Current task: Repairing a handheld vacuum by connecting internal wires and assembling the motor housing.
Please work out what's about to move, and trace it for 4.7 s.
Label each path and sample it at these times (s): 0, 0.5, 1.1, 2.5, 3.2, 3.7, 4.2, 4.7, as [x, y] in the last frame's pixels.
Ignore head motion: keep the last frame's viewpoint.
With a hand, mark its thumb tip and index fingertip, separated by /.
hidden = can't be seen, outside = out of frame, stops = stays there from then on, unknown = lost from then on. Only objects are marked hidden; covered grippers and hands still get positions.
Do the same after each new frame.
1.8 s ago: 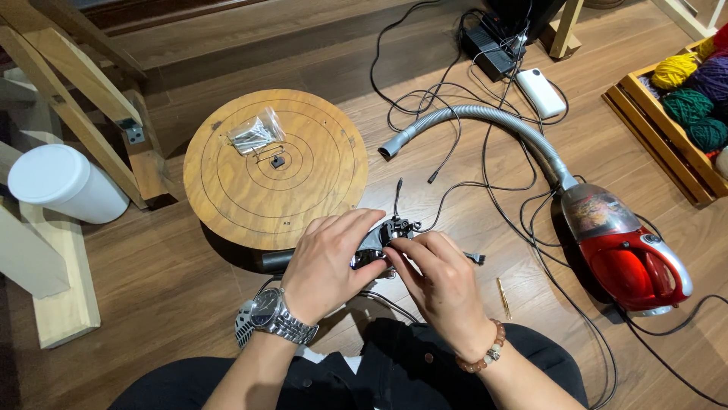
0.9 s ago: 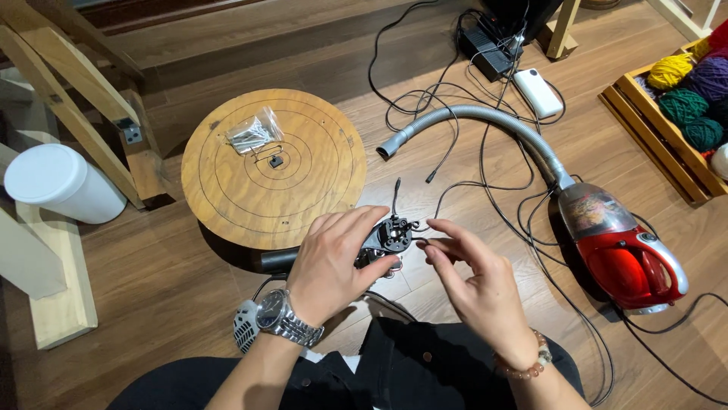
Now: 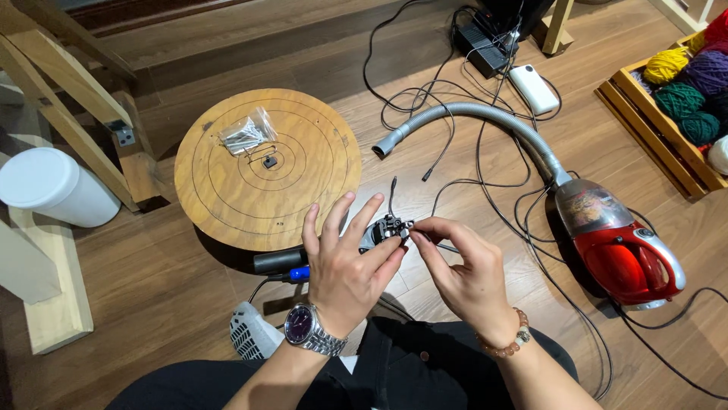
right hand: [415, 239]/[418, 231] [411, 245]/[412, 235] [413, 245]/[412, 232] [417, 240]/[402, 228] [406, 237]/[398, 229] [418, 240]/[406, 229] [412, 236]/[413, 237] [416, 235]/[411, 228]

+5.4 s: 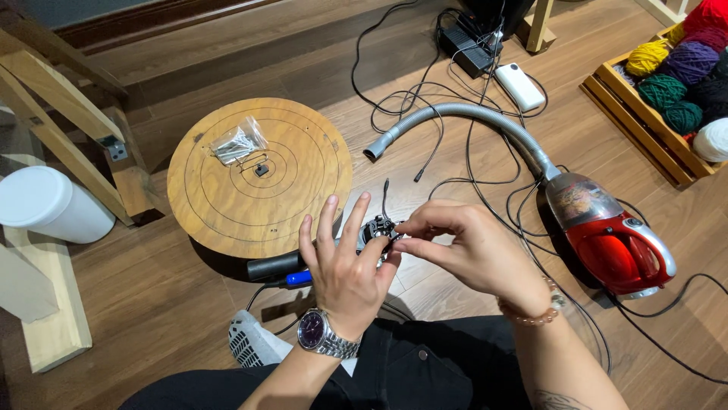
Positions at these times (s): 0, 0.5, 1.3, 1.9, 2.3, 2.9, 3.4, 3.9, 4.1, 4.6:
small L-shaped hex key: [392, 240] [394, 240] [396, 239] [397, 235] [398, 232] [397, 224] [397, 225] hidden hidden hidden
left hand: [389, 245]/[387, 245] [391, 245]/[384, 245] [393, 245]/[386, 247] [392, 244]/[387, 245] [393, 242]/[387, 245] [392, 259]/[374, 215] [385, 256]/[371, 217] [386, 254]/[372, 220] stops
right hand: [399, 247]/[400, 240] [398, 237]/[386, 224] [406, 248]/[387, 231] [404, 237]/[389, 223] [404, 233]/[401, 230] [403, 230]/[393, 217] [400, 230]/[397, 216] [400, 235]/[411, 229] stops

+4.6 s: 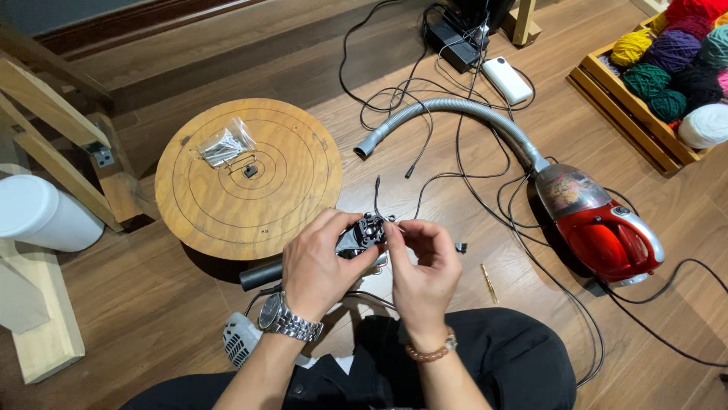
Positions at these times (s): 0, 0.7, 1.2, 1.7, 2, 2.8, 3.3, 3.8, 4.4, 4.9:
right hand: [389, 230]/[403, 228] [403, 243]/[399, 238] [405, 237]/[398, 236] [403, 226]/[403, 235] [406, 224]/[409, 234] [395, 233]/[394, 232] [390, 240]/[392, 247] [382, 246]/[391, 256] [392, 252]/[392, 251] [417, 228]/[395, 227]

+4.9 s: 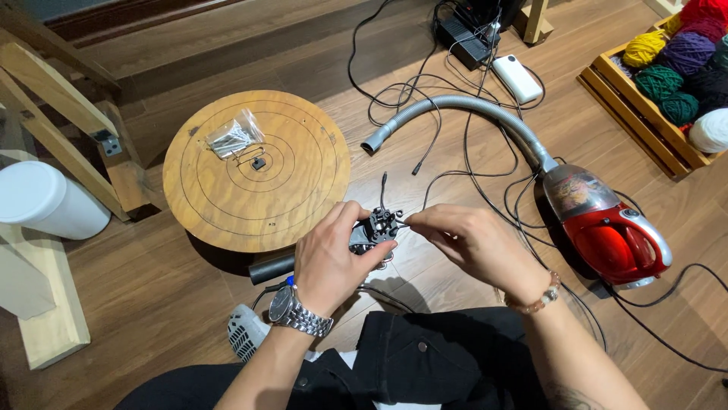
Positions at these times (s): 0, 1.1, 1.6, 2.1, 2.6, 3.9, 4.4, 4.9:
right hand: [428, 226]/[405, 224] [409, 216]/[427, 223] [404, 225]/[407, 222] [408, 231]/[415, 233] [406, 237]/[404, 231] [396, 230]/[388, 221] [385, 228]/[377, 224] [383, 231]/[377, 228]

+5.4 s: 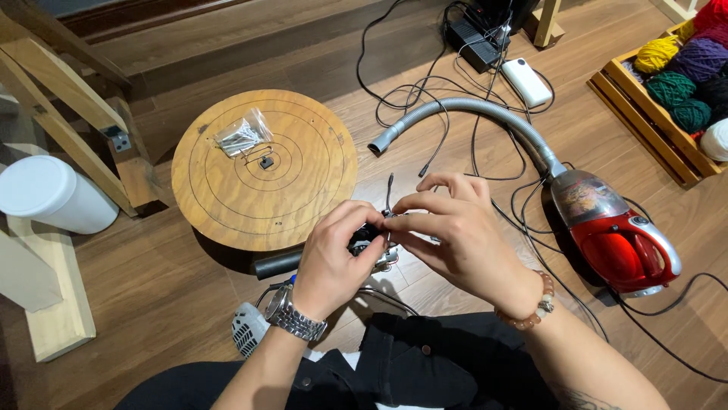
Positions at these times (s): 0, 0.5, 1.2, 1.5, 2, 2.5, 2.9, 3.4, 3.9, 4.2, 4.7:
right hand: [397, 236]/[393, 234] [376, 229]/[401, 232] [392, 234]/[385, 226] [392, 243]/[384, 232] [388, 232]/[373, 225] [393, 233]/[390, 225] [400, 245]/[383, 232] [388, 234]/[388, 227] [387, 239]/[385, 233] [393, 235]/[387, 232] [395, 232]/[395, 232]

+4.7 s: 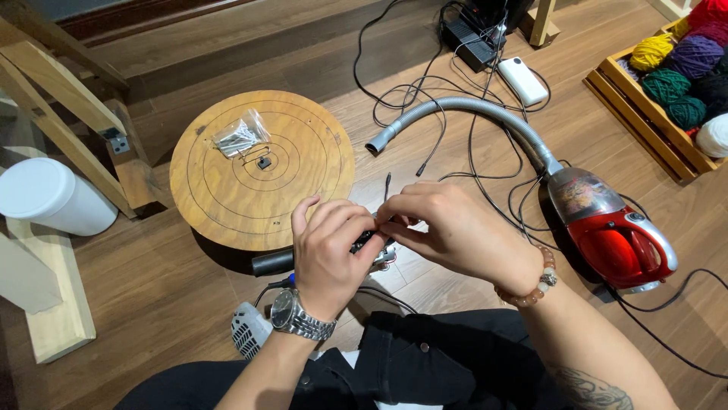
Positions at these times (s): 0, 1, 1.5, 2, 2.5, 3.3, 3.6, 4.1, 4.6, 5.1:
left hand: [379, 230]/[377, 229] [376, 248]/[382, 223] [379, 249]/[385, 221] [378, 248]/[383, 209] [380, 247]/[380, 215] [381, 248]/[381, 215] [381, 247]/[381, 216] [383, 246]/[379, 218] stops
right hand: [387, 231]/[387, 231] [393, 241]/[382, 241] [386, 245]/[382, 233] [387, 232]/[379, 233] [413, 238]/[397, 225] [413, 242]/[400, 242] [405, 242]/[399, 245] [397, 244]/[399, 251] [386, 247]/[395, 264] [385, 250]/[392, 262]

